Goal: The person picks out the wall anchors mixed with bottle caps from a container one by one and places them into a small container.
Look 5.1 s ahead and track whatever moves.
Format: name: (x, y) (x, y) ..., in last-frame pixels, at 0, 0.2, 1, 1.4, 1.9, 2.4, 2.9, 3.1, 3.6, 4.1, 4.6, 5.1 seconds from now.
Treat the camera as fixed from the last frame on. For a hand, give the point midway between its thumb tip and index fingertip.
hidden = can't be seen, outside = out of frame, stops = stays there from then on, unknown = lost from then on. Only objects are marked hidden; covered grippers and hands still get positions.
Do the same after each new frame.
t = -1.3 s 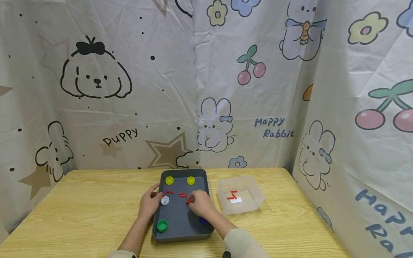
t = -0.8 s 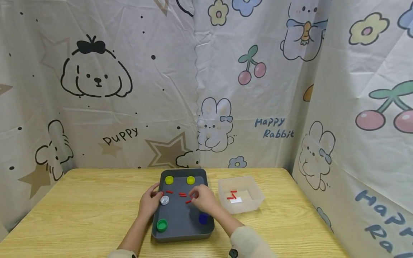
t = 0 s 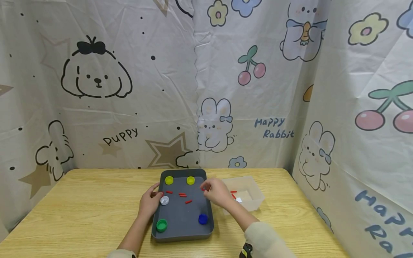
red wall anchor: (206, 186) (208, 187) (226, 186) (232, 187) (238, 188) (242, 188) (243, 189) (243, 189) (241, 198) stops
right hand: (203, 189) (208, 188) (224, 186) (230, 187) (236, 188) (239, 188) unknown

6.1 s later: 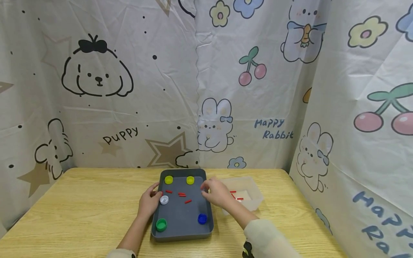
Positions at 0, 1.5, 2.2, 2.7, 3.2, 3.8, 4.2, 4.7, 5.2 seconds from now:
red wall anchor: (188, 201) (188, 201) (188, 202) (186, 203) (185, 204) (191, 195) (198, 191) (203, 189) (208, 186)
right hand: (201, 190) (187, 201) (187, 201) (186, 202) (185, 201) (191, 195) (197, 191) (201, 189) (206, 187)

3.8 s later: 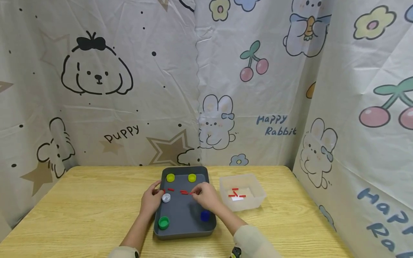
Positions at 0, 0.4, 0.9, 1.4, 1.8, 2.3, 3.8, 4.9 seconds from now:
red wall anchor: (193, 193) (200, 189) (205, 186) (210, 184) (216, 182) (226, 180) (232, 184) (228, 190)
right hand: (192, 193) (198, 188) (203, 186) (208, 184) (215, 182) (224, 181) (231, 185) (230, 184)

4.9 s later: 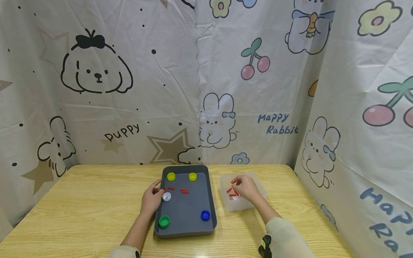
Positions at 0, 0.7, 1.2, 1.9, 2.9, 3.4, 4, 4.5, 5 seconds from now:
right hand: (231, 184) (230, 181) (224, 177) (208, 179) (189, 188) (187, 192) stops

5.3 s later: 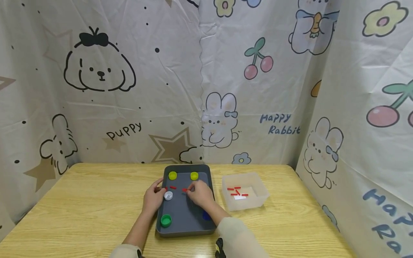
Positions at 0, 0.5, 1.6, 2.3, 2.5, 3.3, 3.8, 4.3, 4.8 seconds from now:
red wall anchor: (186, 191) (186, 188) (196, 182) (203, 181) (206, 179) (218, 177) (225, 177) (232, 177) (238, 178)
right hand: (188, 190) (189, 188) (198, 183) (207, 180) (209, 180) (220, 178) (227, 178) (233, 178) (239, 179)

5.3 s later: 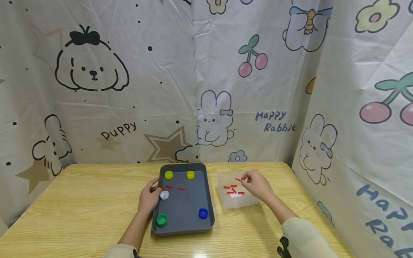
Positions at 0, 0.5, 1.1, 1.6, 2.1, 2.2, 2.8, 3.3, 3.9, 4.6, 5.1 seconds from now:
right hand: (240, 180) (243, 181) (242, 181) (242, 181) (242, 179) (241, 179) (230, 176) (218, 175) (201, 178) (189, 185) (186, 188)

